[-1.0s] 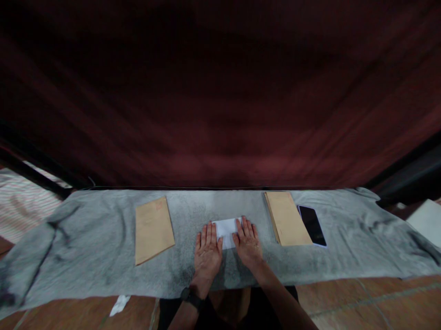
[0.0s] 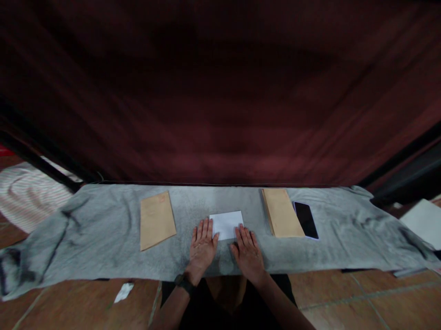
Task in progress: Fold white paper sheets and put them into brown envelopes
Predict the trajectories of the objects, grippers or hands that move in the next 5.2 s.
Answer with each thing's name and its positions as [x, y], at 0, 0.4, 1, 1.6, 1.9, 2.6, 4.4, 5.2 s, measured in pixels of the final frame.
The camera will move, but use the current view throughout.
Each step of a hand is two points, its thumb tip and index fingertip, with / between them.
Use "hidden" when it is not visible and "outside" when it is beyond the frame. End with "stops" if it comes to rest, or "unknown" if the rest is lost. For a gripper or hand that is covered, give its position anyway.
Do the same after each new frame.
left hand: [216, 235]/[212, 221] [211, 234]/[208, 220] [218, 215]/[223, 215] [219, 246]/[228, 245] [219, 251]/[229, 240] [225, 240]/[226, 224] [219, 232]/[216, 224] unknown
right hand: [233, 246]/[236, 229] [233, 246]/[236, 229] [234, 245]/[236, 228] [248, 243]/[245, 228] [237, 248]/[234, 235] [231, 238]/[229, 225] [240, 228]/[232, 225] [238, 234]/[234, 224]

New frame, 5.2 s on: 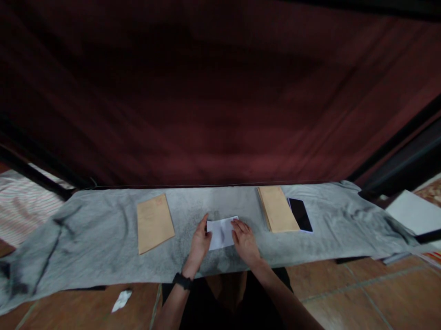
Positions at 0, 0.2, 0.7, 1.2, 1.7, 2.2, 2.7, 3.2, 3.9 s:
right hand: [236, 232]/[232, 223] [232, 232]/[232, 221] [234, 234]/[232, 221] [232, 233]/[233, 220] [237, 233]/[236, 219] [231, 240]/[231, 226] [232, 239]/[233, 224] [234, 239]/[233, 225] [236, 255]/[233, 240]

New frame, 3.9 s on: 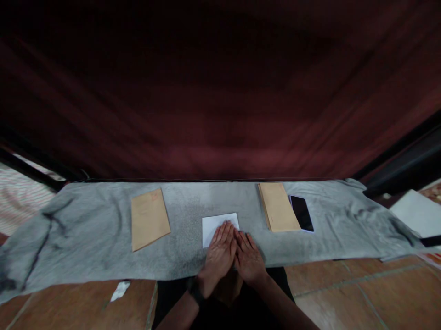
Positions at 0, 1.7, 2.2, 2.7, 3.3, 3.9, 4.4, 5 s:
folded white paper: [220, 229] [219, 230] [220, 228] [222, 217] [227, 232] [219, 229] [230, 216] [225, 232]
left hand: [231, 243]/[233, 227] [219, 245]/[215, 226] [215, 241]/[223, 231] [220, 226]/[224, 227] [210, 232]/[207, 224] [207, 230]/[203, 221] [208, 223]/[204, 216] [214, 233]/[221, 220]
right hand: [233, 254]/[230, 238] [232, 229]/[231, 216] [237, 232]/[236, 219] [249, 237]/[242, 230] [242, 232]/[237, 229] [232, 243]/[231, 227] [234, 228]/[229, 223] [239, 233]/[242, 231]

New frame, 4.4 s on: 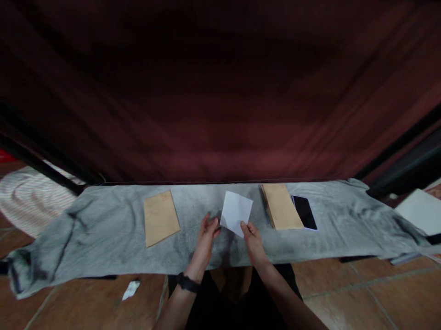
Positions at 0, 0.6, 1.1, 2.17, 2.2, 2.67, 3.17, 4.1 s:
folded white paper: [236, 214] [230, 229] [231, 230] [233, 230] [232, 231] [227, 233] [228, 233] [237, 226]
brown envelope: [161, 217] [161, 217] [161, 217] [161, 217] [161, 217] [161, 217] [160, 215] [209, 240]
left hand: [216, 220]/[212, 214] [221, 230]/[227, 218] [234, 240]/[236, 230] [226, 240]/[224, 225] [226, 241]/[224, 225] [206, 241]/[206, 225] [164, 240]/[171, 237] [209, 264]/[214, 226]
right hand: [240, 224]/[234, 220] [244, 230]/[247, 228] [245, 234]/[247, 234] [247, 231]/[245, 224] [243, 231]/[241, 223] [231, 233]/[232, 219] [232, 232]/[232, 219] [228, 246]/[223, 242]

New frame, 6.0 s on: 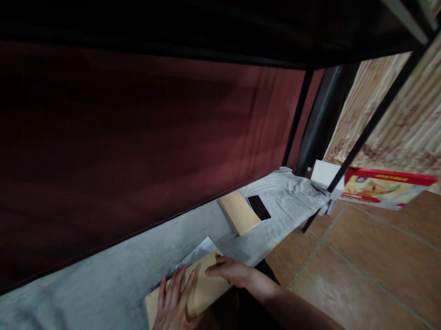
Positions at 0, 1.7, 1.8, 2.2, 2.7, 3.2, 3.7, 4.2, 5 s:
folded white paper: [202, 251] [202, 251] [202, 251] [201, 264] [206, 244] [197, 262] [197, 271] [199, 269] [198, 264]
brown envelope: [189, 291] [190, 317] [173, 318] [151, 321] [151, 320] [151, 322] [160, 315] [169, 306] [171, 304]
left hand: [192, 305]/[194, 274] outside/[182, 296] outside/[163, 298] outside/[135, 307] outside/[137, 305] outside/[138, 305] outside/[148, 297] outside/[158, 290] [177, 329]/[165, 287]

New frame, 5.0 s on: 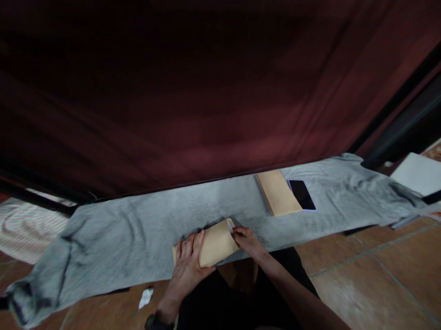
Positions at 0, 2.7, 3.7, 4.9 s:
brown envelope: [207, 247] [214, 219] stops
right hand: [233, 236]/[228, 241] [232, 237]/[224, 227] [232, 238]/[225, 230] [232, 250]/[225, 236]

